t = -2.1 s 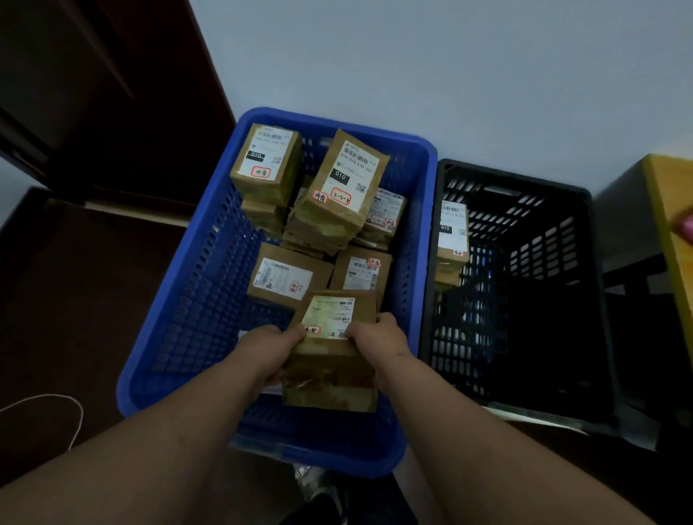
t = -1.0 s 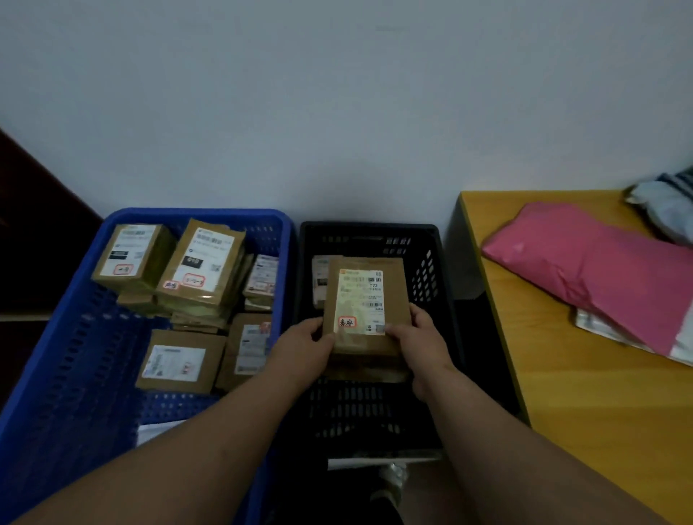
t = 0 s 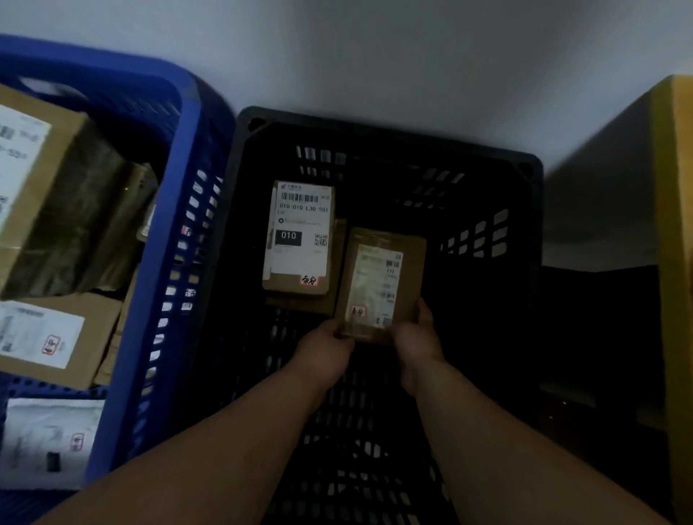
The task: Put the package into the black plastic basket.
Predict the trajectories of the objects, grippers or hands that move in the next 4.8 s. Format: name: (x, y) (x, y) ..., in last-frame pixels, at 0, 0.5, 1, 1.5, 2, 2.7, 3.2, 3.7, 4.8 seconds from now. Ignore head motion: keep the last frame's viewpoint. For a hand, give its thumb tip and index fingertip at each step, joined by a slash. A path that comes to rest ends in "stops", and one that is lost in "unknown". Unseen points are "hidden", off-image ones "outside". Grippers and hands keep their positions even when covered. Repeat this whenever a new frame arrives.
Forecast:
cardboard box with yellowish label: (381, 286) (385, 268) stops
cardboard box with white label: (49, 337) (49, 337) (49, 337) (49, 337) (46, 329) outside outside outside (397, 352)
left hand: (349, 337)/(350, 315) (348, 340)/(339, 317) (200, 395)/(221, 394) outside outside outside outside unknown
right hand: (389, 332)/(413, 296) (382, 324)/(398, 294) (234, 335)/(221, 348) outside (53, 350)/(84, 312) outside/(12, 357) outside unknown

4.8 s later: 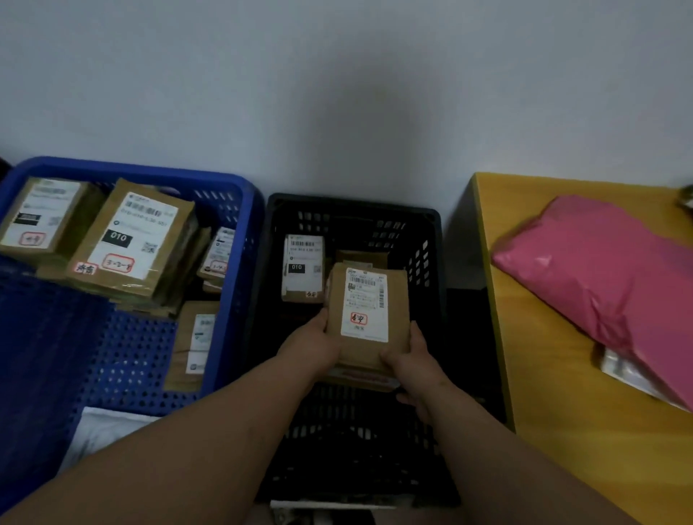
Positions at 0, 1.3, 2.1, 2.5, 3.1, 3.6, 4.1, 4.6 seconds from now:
cardboard box with white label: (366, 322) (360, 273) stops
left hand: (353, 335)/(340, 304) (390, 363)/(374, 333) outside outside outside outside outside outside
right hand: (384, 350)/(409, 318) (418, 363)/(419, 343) outside outside outside outside outside outside

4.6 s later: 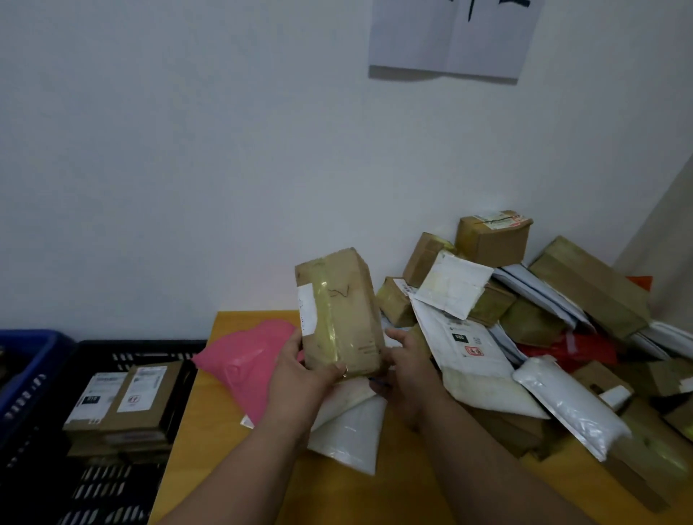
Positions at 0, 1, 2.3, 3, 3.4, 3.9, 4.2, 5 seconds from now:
narrow taped cardboard box: (339, 314) (381, 344) (103, 452) (84, 450) (75, 410) (77, 383) (80, 381) (112, 372)
left hand: (347, 365)/(321, 327) (400, 372)/(373, 340) (46, 490)/(72, 477) (45, 468)/(61, 468) (34, 423)/(54, 426) (34, 406)/(43, 392) (39, 412)/(55, 383) (70, 413)/(81, 381)
right hand: (378, 350)/(376, 328) (396, 359)/(365, 366) (93, 471)/(95, 485) (85, 441)/(93, 457) (66, 417)/(70, 428) (64, 399)/(77, 394) (51, 407)/(75, 395) (109, 391)/(123, 388)

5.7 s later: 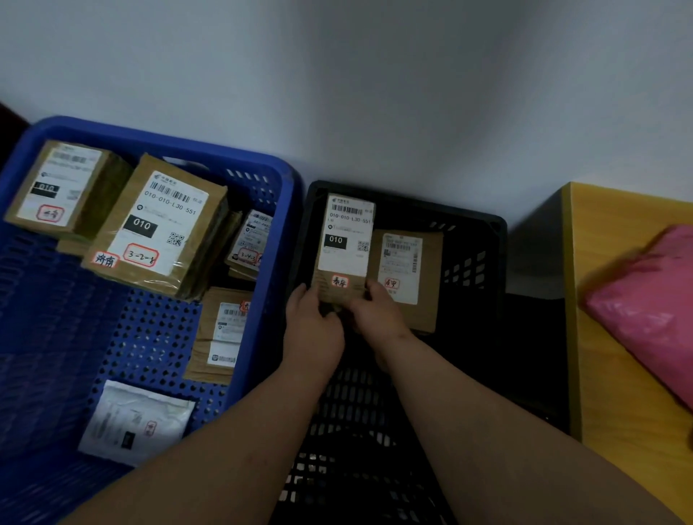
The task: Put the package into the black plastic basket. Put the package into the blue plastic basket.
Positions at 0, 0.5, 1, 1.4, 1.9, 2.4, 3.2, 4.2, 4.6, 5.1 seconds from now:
left hand: (329, 312)/(327, 275) (341, 323)/(328, 281) (417, 382)/(381, 331) outside/(691, 467) outside outside outside outside outside outside
right hand: (338, 296)/(342, 278) (347, 309)/(358, 275) (446, 361)/(449, 323) outside outside outside outside outside outside outside

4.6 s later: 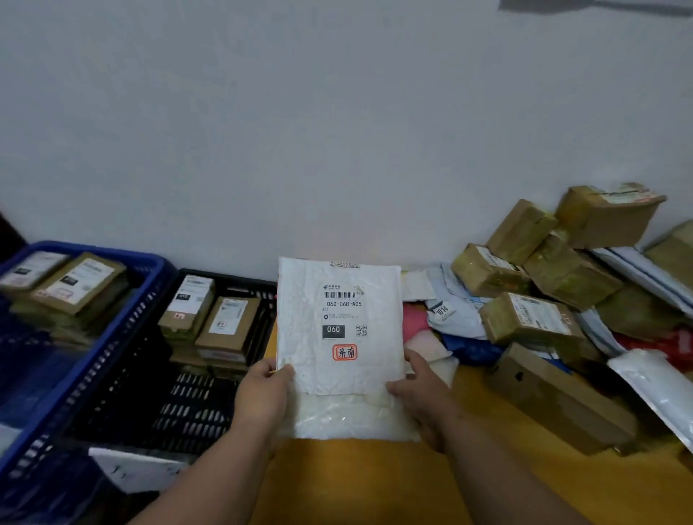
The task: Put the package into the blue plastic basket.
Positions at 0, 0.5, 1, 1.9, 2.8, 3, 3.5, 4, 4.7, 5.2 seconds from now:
large white padded mailer: (342, 349) (210, 370) outside outside (5, 417) (1, 415) (5, 419) stops
left hand: (289, 366)/(296, 369) (145, 407)/(150, 403) outside outside outside outside outside outside (162, 409)/(166, 414) (300, 384)/(345, 357)
right hand: (387, 388)/(390, 349) (263, 386)/(258, 354) (44, 424)/(60, 407) outside/(28, 384) outside/(39, 426) outside/(24, 436) outside/(2, 402) (1, 391)/(42, 373) (256, 463)/(263, 453) (414, 457)/(421, 408)

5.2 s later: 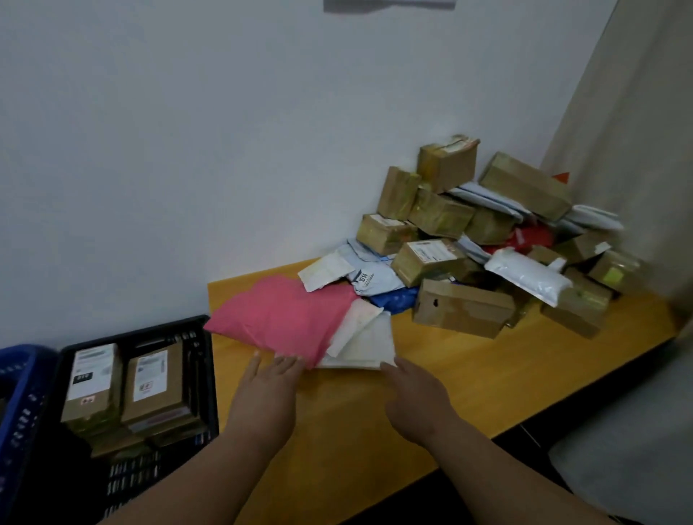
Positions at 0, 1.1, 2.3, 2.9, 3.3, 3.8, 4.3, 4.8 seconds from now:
flat cardboard box: (462, 307) (461, 294) (314, 394) (232, 397) (132, 428) (0, 499) outside outside
left hand: (274, 386)/(304, 345) (389, 331)/(399, 314) (306, 374)/(293, 373) (196, 397)/(190, 388) (86, 450)/(90, 426) outside outside outside
right hand: (391, 395)/(381, 356) (466, 304)/(461, 292) (322, 402)/(316, 371) (272, 366)/(273, 341) (183, 402)/(184, 406) (60, 424)/(73, 428) outside/(14, 421) outside

